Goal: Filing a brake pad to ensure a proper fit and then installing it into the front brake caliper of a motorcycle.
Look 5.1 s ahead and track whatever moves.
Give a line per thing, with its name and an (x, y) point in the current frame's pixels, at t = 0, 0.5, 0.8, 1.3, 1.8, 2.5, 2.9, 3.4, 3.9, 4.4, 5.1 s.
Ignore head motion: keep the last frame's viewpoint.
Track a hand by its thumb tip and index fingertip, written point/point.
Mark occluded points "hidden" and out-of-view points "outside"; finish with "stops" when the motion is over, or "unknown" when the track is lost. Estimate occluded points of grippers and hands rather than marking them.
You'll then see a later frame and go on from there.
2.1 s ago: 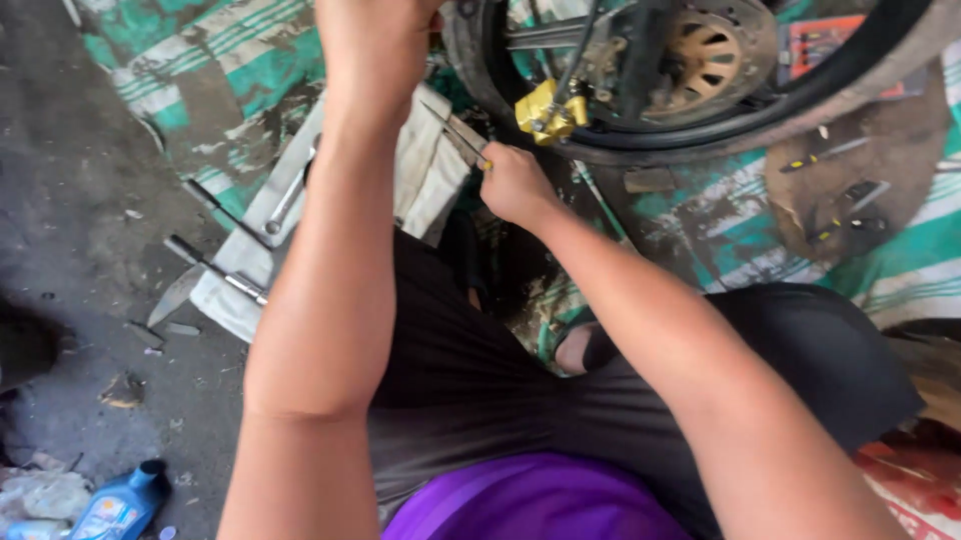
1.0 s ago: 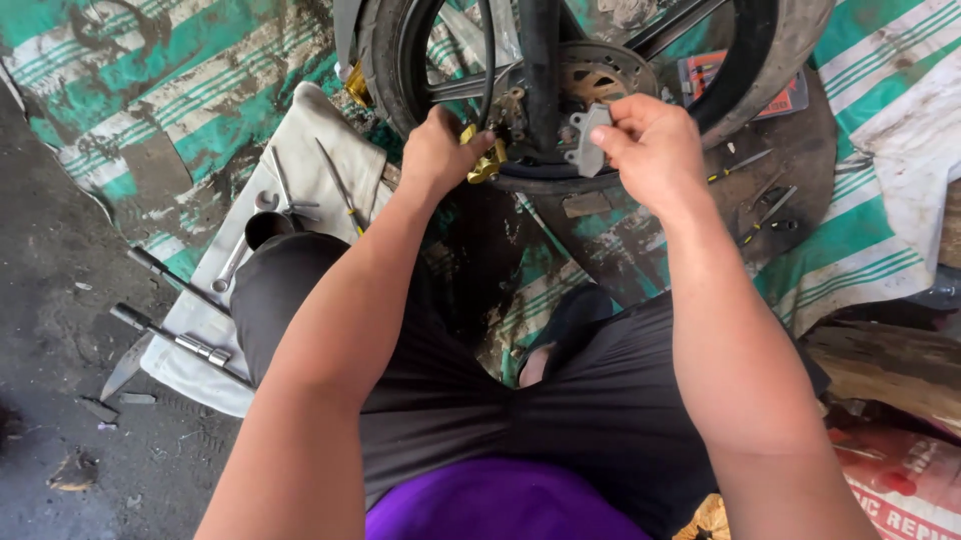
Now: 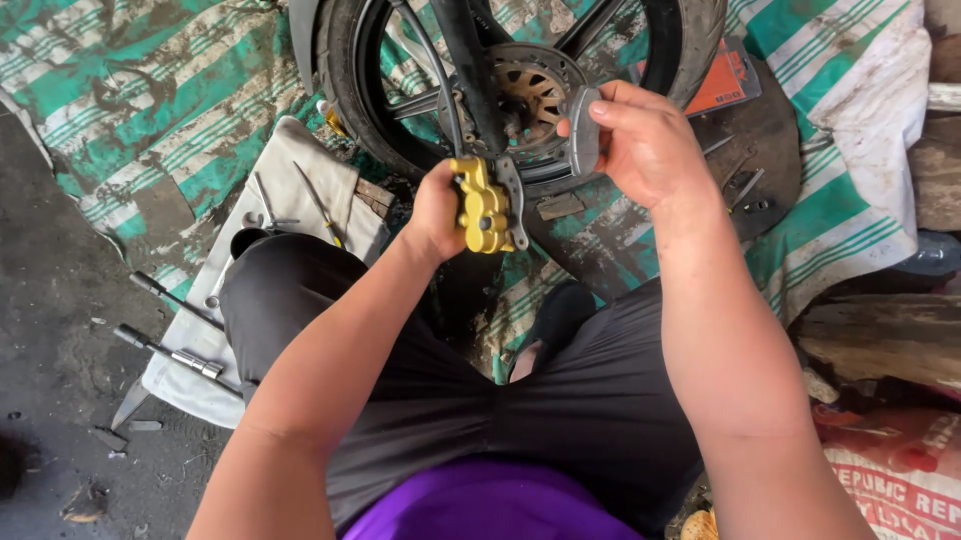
gold brake caliper: (486, 204) (495, 191) (481, 194) (475, 199) (463, 200) (475, 206) (469, 204) (484, 203) (501, 201) (500, 196) (468, 195)
long grey brake pad: (583, 132) (607, 172) (571, 183) (559, 183) (542, 162) (545, 129) (426, 159) (330, 217) (325, 230) stops
short grey brake pad: hidden hidden hidden hidden hidden hidden (323, 277) (323, 277) (310, 290) (388, 246) (569, 146)
left hand: (468, 165)/(493, 180) (476, 132)/(517, 157) (464, 136)/(511, 157) (457, 137)/(493, 166) (448, 137)/(483, 165) (466, 151)/(485, 172) (447, 184)/(449, 198) (472, 200)/(470, 206) (484, 189)/(481, 191) (480, 185)/(477, 194) (451, 147)/(489, 166)
right hand: (594, 107)/(582, 111) (617, 149)/(602, 145) (578, 167)/(565, 154) (556, 157)/(544, 156) (550, 181)/(528, 131) (551, 140)/(535, 107) (441, 161)/(427, 138) (334, 198)/(325, 204) (329, 284)/(326, 283) (336, 231)/(338, 227) (585, 162)/(588, 150)

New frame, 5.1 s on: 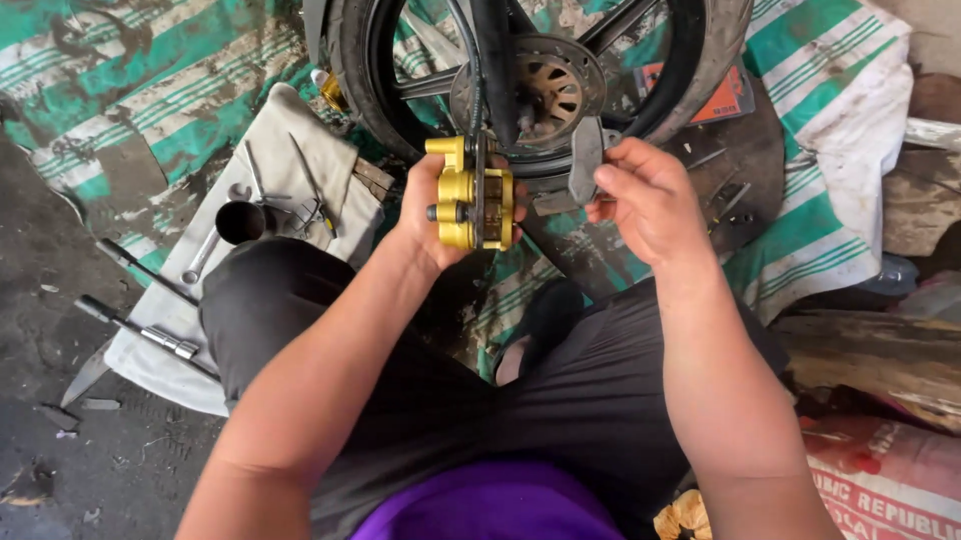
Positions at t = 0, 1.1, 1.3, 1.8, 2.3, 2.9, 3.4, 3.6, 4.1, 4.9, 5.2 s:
gold brake caliper: (473, 198) (472, 216) (473, 217) (473, 220) (471, 221) (470, 221) (471, 221) (469, 221) (470, 220) (476, 221) (499, 228)
short grey brake pad: (587, 159) (538, 219) (532, 231) (570, 193) (582, 160) (567, 167) (584, 168) (570, 172) (579, 169) (569, 181) (536, 159)
left hand: (462, 148)/(502, 171) (468, 176)/(506, 185) (470, 174)/(509, 184) (471, 175)/(511, 192) (466, 177)/(504, 194) (463, 179)/(502, 192) (466, 177)/(506, 193) (464, 176)/(505, 192) (466, 177)/(504, 193) (480, 169)/(505, 196) (488, 180)/(497, 197)
right hand: (599, 176)/(602, 164) (545, 220)/(537, 234) (534, 233)/(532, 253) (583, 202)/(575, 187) (597, 162)/(581, 139) (571, 194)/(571, 137) (609, 165)/(558, 143) (589, 173)/(559, 145) (590, 173)/(571, 145) (577, 189)/(584, 175) (539, 170)/(537, 146)

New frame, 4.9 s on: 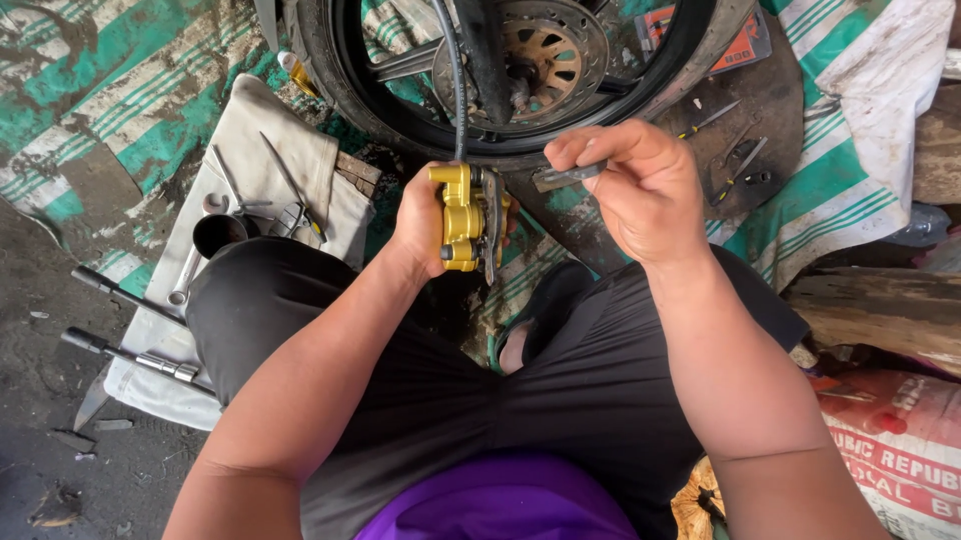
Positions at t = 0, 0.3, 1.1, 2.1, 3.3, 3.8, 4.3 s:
gold brake caliper: (468, 219) (494, 219) (515, 163) (490, 212) (479, 207) stops
long grey brake pad: (296, 216) (296, 216) (296, 216) (443, 175) (581, 190) (542, 211) (506, 226)
short grey brake pad: (569, 175) (531, 155) (289, 165) stops
left hand: (468, 161)/(498, 188) (478, 167)/(490, 183) (395, 199)/(398, 210) (479, 166)/(483, 172) (481, 161)/(522, 170) (480, 165)/(528, 163) (473, 170)/(523, 171)
right hand: (579, 179)/(587, 165) (535, 165)/(530, 137) (326, 210)/(320, 199) (460, 157)/(439, 160) (605, 176)/(600, 108) (569, 180)/(560, 147) (516, 203)/(520, 184)

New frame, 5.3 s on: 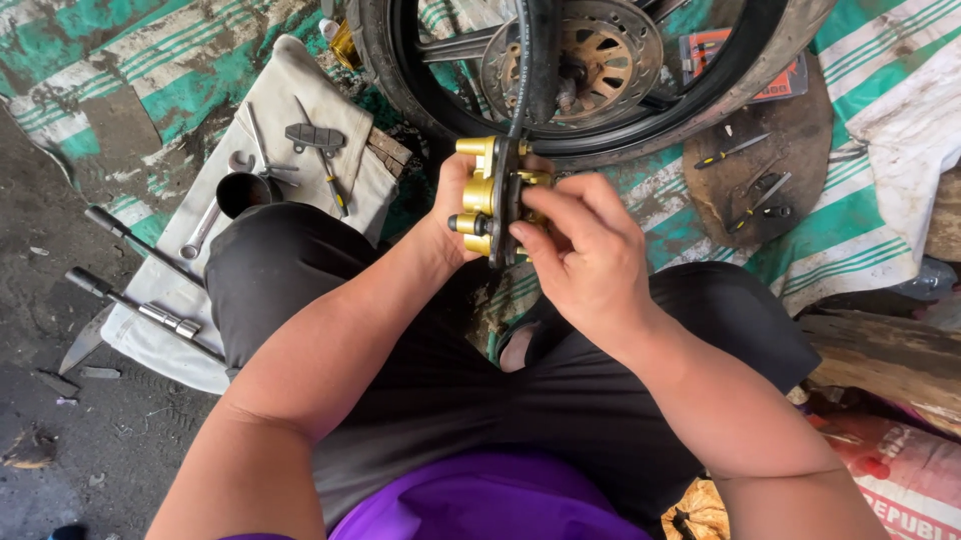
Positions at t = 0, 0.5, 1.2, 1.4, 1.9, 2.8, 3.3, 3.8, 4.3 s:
gold brake caliper: (494, 201) (491, 196) (487, 196) (489, 196) (489, 198) (493, 192) (480, 195) (475, 197) (452, 182)
left hand: (507, 152)/(545, 158) (500, 149)/(550, 160) (491, 158)/(534, 166) (493, 161)/(534, 172) (494, 140)/(530, 166) (507, 239)/(501, 150) (450, 263)/(493, 151) (446, 255)/(470, 156) (421, 243)/(465, 146)
right hand: (520, 218)/(528, 195) (494, 269)/(516, 178) (491, 268)/(513, 183) (488, 266)/(512, 186) (489, 267)/(533, 199) (486, 268)/(511, 159) (446, 267)/(485, 146) (445, 269)/(479, 143) (452, 238)/(464, 143)

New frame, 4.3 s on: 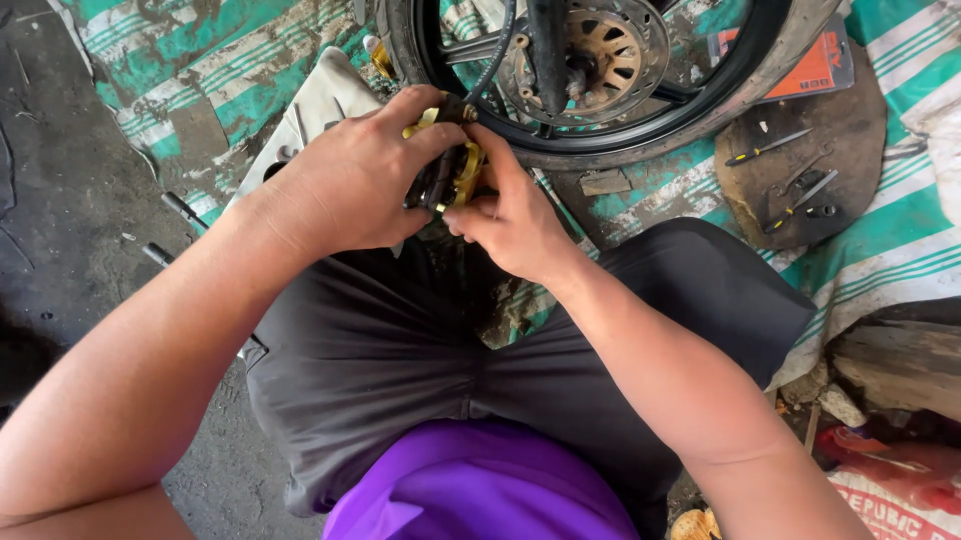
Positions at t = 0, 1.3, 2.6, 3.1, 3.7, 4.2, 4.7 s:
gold brake caliper: (449, 159) (455, 155) (459, 160) (459, 160) (467, 169) (519, 184) (532, 174)
long grey brake pad: hidden (456, 164) (457, 166) (456, 165) (476, 179) (533, 193) (543, 175)
left hand: (421, 215)/(460, 124) (457, 206)/(430, 115) (451, 199)/(443, 127) (453, 197)/(446, 126) (475, 126)/(484, 135) (511, 122)/(543, 149) (492, 109)/(553, 137)
right hand: (448, 211)/(462, 124) (446, 181)/(472, 171) (450, 175)/(479, 173) (446, 173)/(479, 173) (478, 178)/(488, 170) (562, 186)/(576, 173) (583, 241)/(584, 198)

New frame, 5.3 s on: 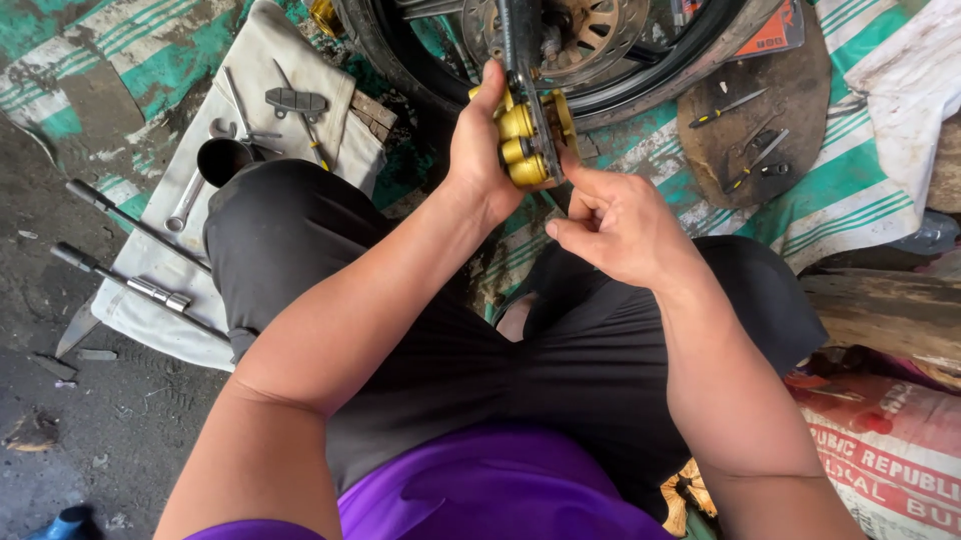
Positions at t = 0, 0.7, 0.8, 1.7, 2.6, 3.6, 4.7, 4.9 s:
gold brake caliper: (530, 135) (508, 152) (482, 130) (518, 133) (521, 149) (512, 142) (505, 138) (505, 137)
short grey brake pad: (296, 102) (296, 102) (296, 102) (287, 93) (588, 160) (549, 140) (533, 145) (532, 142)
left hand: (490, 63)/(549, 104) (504, 107)/(493, 117) (499, 112)/(488, 120) (526, 114)/(500, 128) (505, 68)/(517, 101) (498, 72)/(510, 104) (483, 49)/(523, 93) (484, 52)/(525, 93)
right hand: (555, 230)/(543, 153) (529, 152)/(526, 145) (465, 147)/(457, 125) (302, 112)/(308, 88) (588, 174)/(595, 155) (545, 167)/(562, 156) (515, 208)/(519, 99) (513, 202)/(520, 101)

